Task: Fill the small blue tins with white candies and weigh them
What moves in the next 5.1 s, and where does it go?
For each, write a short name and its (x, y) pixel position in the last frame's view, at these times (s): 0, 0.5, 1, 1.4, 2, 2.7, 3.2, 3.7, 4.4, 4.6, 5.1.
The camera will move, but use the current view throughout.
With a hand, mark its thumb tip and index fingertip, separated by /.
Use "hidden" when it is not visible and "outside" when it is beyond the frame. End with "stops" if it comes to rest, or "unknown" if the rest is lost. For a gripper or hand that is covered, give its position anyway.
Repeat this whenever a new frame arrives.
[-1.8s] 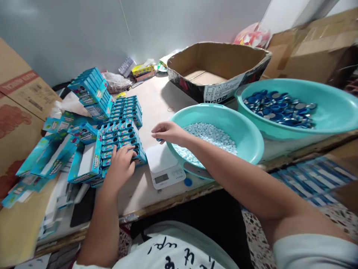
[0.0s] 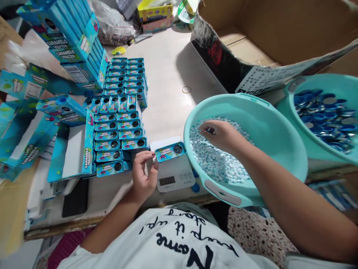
left hand: (155, 163)/(151, 156) (156, 161)/(152, 153) (155, 160)/(149, 154) (155, 158)/(152, 153) (159, 161)/(152, 150) (159, 164)/(152, 151) (159, 164)/(149, 151) (158, 164)/(150, 152) (174, 165)/(152, 148) (174, 162)/(149, 138) (173, 162)/(148, 139)
right hand: (202, 132)/(198, 132) (201, 133)/(197, 133) (351, 93)/(342, 95) (320, 117)/(328, 129) (210, 166)/(208, 157) stops

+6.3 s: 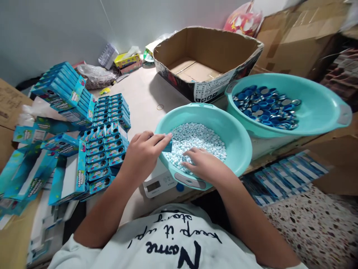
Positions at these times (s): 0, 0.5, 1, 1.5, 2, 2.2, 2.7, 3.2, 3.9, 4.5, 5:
small blue candy tin: (164, 143) (162, 145) (143, 158) (146, 159) stops
left hand: (154, 144)/(171, 137) (152, 148)/(167, 138) (145, 163)/(137, 155) (143, 168)/(118, 153) (141, 168)/(125, 154) (141, 168)/(126, 155) (139, 167)/(126, 156) (137, 166)/(124, 157) (136, 167)/(124, 158) (135, 168)/(127, 159) (130, 169)/(125, 163)
right hand: (182, 162)/(182, 158) (182, 162)/(182, 157) (180, 161)/(181, 157) (181, 160)/(182, 158) (181, 161)/(182, 158) (180, 160)/(182, 158) (184, 163)/(183, 158) (185, 159)/(184, 158) (143, 150)/(139, 150) (143, 151)/(138, 151) (168, 137)/(166, 137)

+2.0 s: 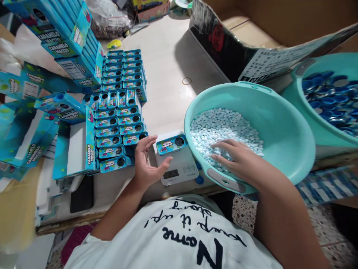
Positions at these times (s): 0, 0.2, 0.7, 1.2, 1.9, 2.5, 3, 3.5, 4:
left hand: (170, 157)/(152, 137) (169, 157)/(153, 138) (166, 155)/(153, 140) (162, 153)/(150, 141) (164, 156)/(151, 143) (164, 157)/(155, 145) (158, 158)/(152, 150) (157, 156)/(154, 150) (155, 157)/(147, 148)
right hand: (211, 153)/(209, 149) (211, 153)/(209, 149) (214, 157)/(211, 150) (216, 152)/(213, 150) (179, 136)/(171, 135) (179, 138)/(172, 136) (207, 123)/(202, 122) (205, 126)/(202, 126) (181, 137)/(173, 138)

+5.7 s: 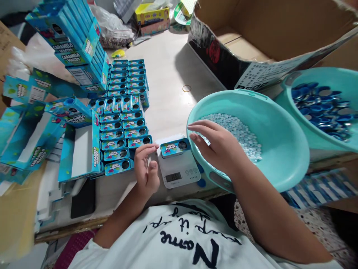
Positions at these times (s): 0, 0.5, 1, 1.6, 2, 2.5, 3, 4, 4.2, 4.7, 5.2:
small blue candy tin: (175, 148) (175, 147) (192, 135) (187, 136) (174, 146) (176, 147) (176, 147) (199, 71) (207, 74) (207, 81) (207, 80)
left hand: (153, 162)/(155, 150) (173, 155)/(167, 140) (185, 145)/(206, 130) (185, 146)/(192, 126) (174, 154)/(163, 143) (173, 161)/(160, 142) (160, 161)/(157, 145) (162, 165)/(161, 153) (163, 171)/(166, 165) (167, 170)/(172, 167) (168, 160)/(174, 157)
right hand: (191, 134)/(183, 131) (202, 125)/(186, 130) (213, 109)/(198, 121) (223, 104)/(199, 115) (212, 114)/(195, 116) (191, 128)/(185, 126) (188, 130)/(183, 126) (201, 74)/(199, 62) (211, 75)/(207, 67) (217, 73)/(211, 74) (205, 83)/(204, 69)

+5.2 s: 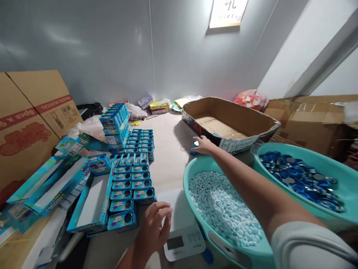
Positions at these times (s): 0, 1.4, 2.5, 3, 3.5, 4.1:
small blue candy tin: (195, 146) (181, 215) (180, 150) (186, 151) stops
small blue candy tin: (144, 196) (144, 196) (144, 196) (144, 196) (144, 196) (153, 194)
left hand: (166, 214)/(172, 211) (181, 228)/(174, 204) (186, 154)/(183, 143) (191, 151)/(188, 139) (140, 208)/(141, 200) (149, 201)/(149, 205)
right hand: (194, 148)/(193, 140) (180, 231)/(165, 192) outside/(319, 243) outside/(299, 265) unknown

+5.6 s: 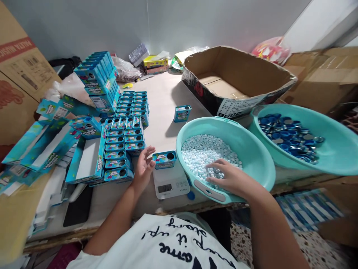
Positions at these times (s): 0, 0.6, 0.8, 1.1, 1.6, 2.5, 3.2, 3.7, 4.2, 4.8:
small blue candy tin: (164, 159) (164, 159) (164, 159) (164, 159) (164, 159) (206, 137) (213, 147) (211, 145) (214, 143) (215, 142)
handful of white candies: hidden hidden hidden (191, 145) (179, 143) (207, 157) (229, 145) (226, 134) (230, 133) (228, 136)
left hand: (154, 160)/(152, 146) (150, 148)/(154, 145) (151, 150)/(155, 148) (148, 152)/(156, 149) (161, 159)/(160, 151) (207, 144)/(204, 134) (208, 152)/(211, 144) (211, 153)/(211, 144) (213, 151)/(213, 142) (212, 150)/(214, 141)
right hand: (207, 177)/(205, 169) (206, 159)/(200, 159) (194, 147)/(190, 145) (192, 149)/(189, 147) (172, 144)/(169, 144) (203, 186)/(199, 163) (222, 152)/(228, 146) (209, 134)/(219, 139) (241, 114)/(232, 131) (244, 116)/(227, 125)

